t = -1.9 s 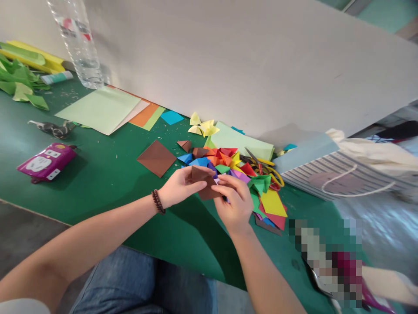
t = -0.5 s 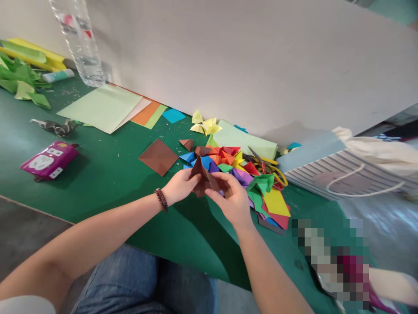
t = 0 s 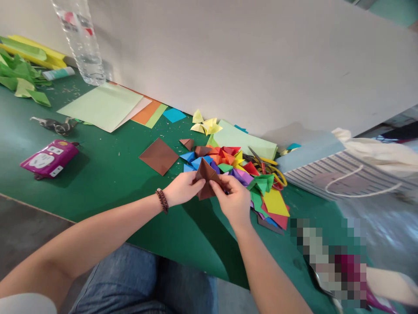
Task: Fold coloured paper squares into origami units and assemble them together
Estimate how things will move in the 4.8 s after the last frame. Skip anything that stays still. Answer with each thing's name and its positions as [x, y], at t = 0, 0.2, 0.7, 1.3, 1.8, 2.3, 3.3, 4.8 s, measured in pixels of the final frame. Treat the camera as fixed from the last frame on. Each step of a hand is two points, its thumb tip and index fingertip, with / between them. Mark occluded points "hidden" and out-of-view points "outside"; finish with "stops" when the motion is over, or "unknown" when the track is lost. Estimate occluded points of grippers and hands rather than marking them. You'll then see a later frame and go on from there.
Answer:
brown origami paper: [207, 179] [207, 179] [206, 186] [207, 179] [209, 182] [210, 185] [211, 184] [210, 187]
left hand: [204, 181]/[199, 189] [203, 181]/[200, 187] [202, 192]/[208, 189] [200, 180]/[204, 184] [200, 182]/[208, 181] [204, 190]/[219, 177] [211, 178]/[211, 175] [206, 185]/[209, 190]
right hand: [211, 182]/[212, 178] [213, 182]/[212, 178] [215, 183]/[208, 178] [218, 185]/[216, 169] [220, 189]/[207, 181] [218, 186]/[210, 185] [217, 190]/[210, 192] [211, 184]/[213, 183]

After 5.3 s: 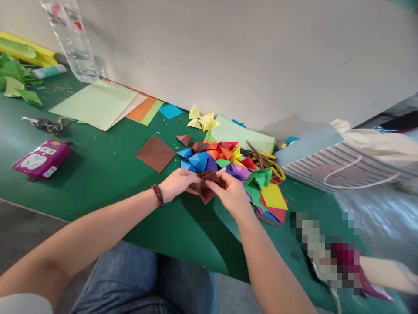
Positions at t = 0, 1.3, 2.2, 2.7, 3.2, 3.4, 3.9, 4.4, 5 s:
brown origami paper: [207, 187] [205, 186] [202, 188] [201, 182] [200, 189] [199, 190] [202, 196] [201, 198] [210, 189]
left hand: [201, 181]/[201, 190] [201, 181]/[208, 184] [198, 179]/[206, 179] [194, 185]/[202, 178] [200, 178]/[203, 181] [199, 178]/[203, 182] [200, 181]/[198, 188] [202, 184]/[199, 189] [210, 180]/[204, 184]
right hand: [206, 182]/[206, 179] [205, 183]/[204, 175] [205, 183]/[203, 175] [203, 183]/[203, 179] [206, 180]/[205, 184] [205, 183]/[204, 186] [204, 185]/[210, 195] [206, 186]/[214, 196] [209, 184]/[214, 190]

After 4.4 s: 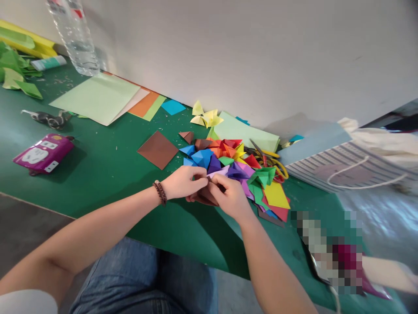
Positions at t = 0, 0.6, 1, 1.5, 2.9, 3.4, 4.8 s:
brown origami paper: [204, 195] [214, 186] [213, 191] [212, 189] [212, 183] [212, 187] [208, 180]
left hand: [206, 181]/[202, 186] [215, 177]/[208, 182] [217, 180]/[205, 186] [218, 187]/[209, 182] [215, 177]/[209, 183] [213, 181]/[209, 185] [212, 166]/[211, 177]
right hand: [210, 183]/[218, 194] [213, 181]/[217, 187] [213, 180]/[216, 190] [216, 179]/[213, 181] [211, 179]/[213, 175] [215, 181]/[209, 176] [217, 175]/[219, 182]

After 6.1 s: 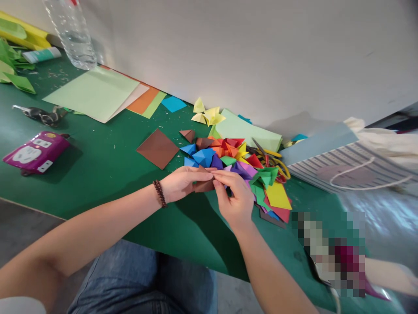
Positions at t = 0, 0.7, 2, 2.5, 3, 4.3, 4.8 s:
brown origami paper: [204, 185] [208, 175] [215, 182] [217, 185] [216, 188] [218, 165] [218, 166]
left hand: [216, 176]/[214, 178] [211, 161]/[217, 170] [215, 177]/[211, 172] [216, 177]/[211, 174] [215, 176]/[210, 177] [215, 175]/[216, 148] [215, 170]/[210, 160]
right hand: [217, 183]/[211, 180] [214, 182]/[217, 171] [219, 179]/[214, 175] [219, 179]/[214, 177] [217, 179]/[213, 181] [222, 174]/[218, 163] [226, 173]/[221, 161]

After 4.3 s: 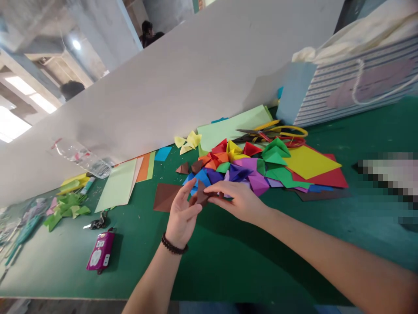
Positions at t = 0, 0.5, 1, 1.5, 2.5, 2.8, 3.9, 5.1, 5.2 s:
brown origami paper: [202, 194] [204, 194] [204, 198] [207, 200] [216, 211] [210, 207] [211, 197] [210, 201] [210, 202]
left hand: [202, 205]/[193, 182] [204, 199]/[197, 193] [202, 200]/[202, 201] [203, 200]/[199, 200] [207, 203]/[204, 196] [204, 204]/[202, 200] [209, 201]/[208, 200] [202, 206]/[205, 203] [203, 206]/[206, 203]
right hand: [211, 198]/[202, 192] [211, 197]/[204, 189] [210, 201]/[202, 196] [210, 200]/[205, 199] [208, 201]/[208, 211] [209, 205]/[204, 205] [217, 196]/[219, 205] [210, 204]/[211, 200] [210, 204]/[211, 201]

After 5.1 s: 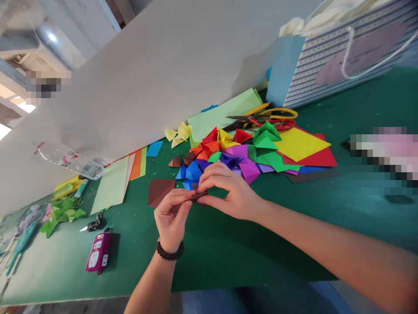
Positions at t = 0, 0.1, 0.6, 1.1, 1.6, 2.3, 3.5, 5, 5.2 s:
brown origami paper: [198, 195] [198, 196] [198, 199] [202, 209] [199, 211] [201, 210] [195, 187] [199, 189] [195, 192]
left hand: [190, 201]/[193, 198] [191, 201]/[193, 198] [197, 202]/[197, 198] [195, 197]/[194, 204] [192, 195]/[192, 205] [190, 192]/[191, 201] [177, 184]/[185, 181] [179, 191]/[191, 182] [185, 197]/[187, 181]
right hand: [198, 198]/[199, 194] [198, 199]/[199, 195] [200, 201]/[205, 202] [199, 201]/[206, 204] [196, 201]/[203, 204] [197, 199]/[204, 205] [199, 191]/[191, 178] [207, 193]/[210, 184] [206, 197]/[211, 188]

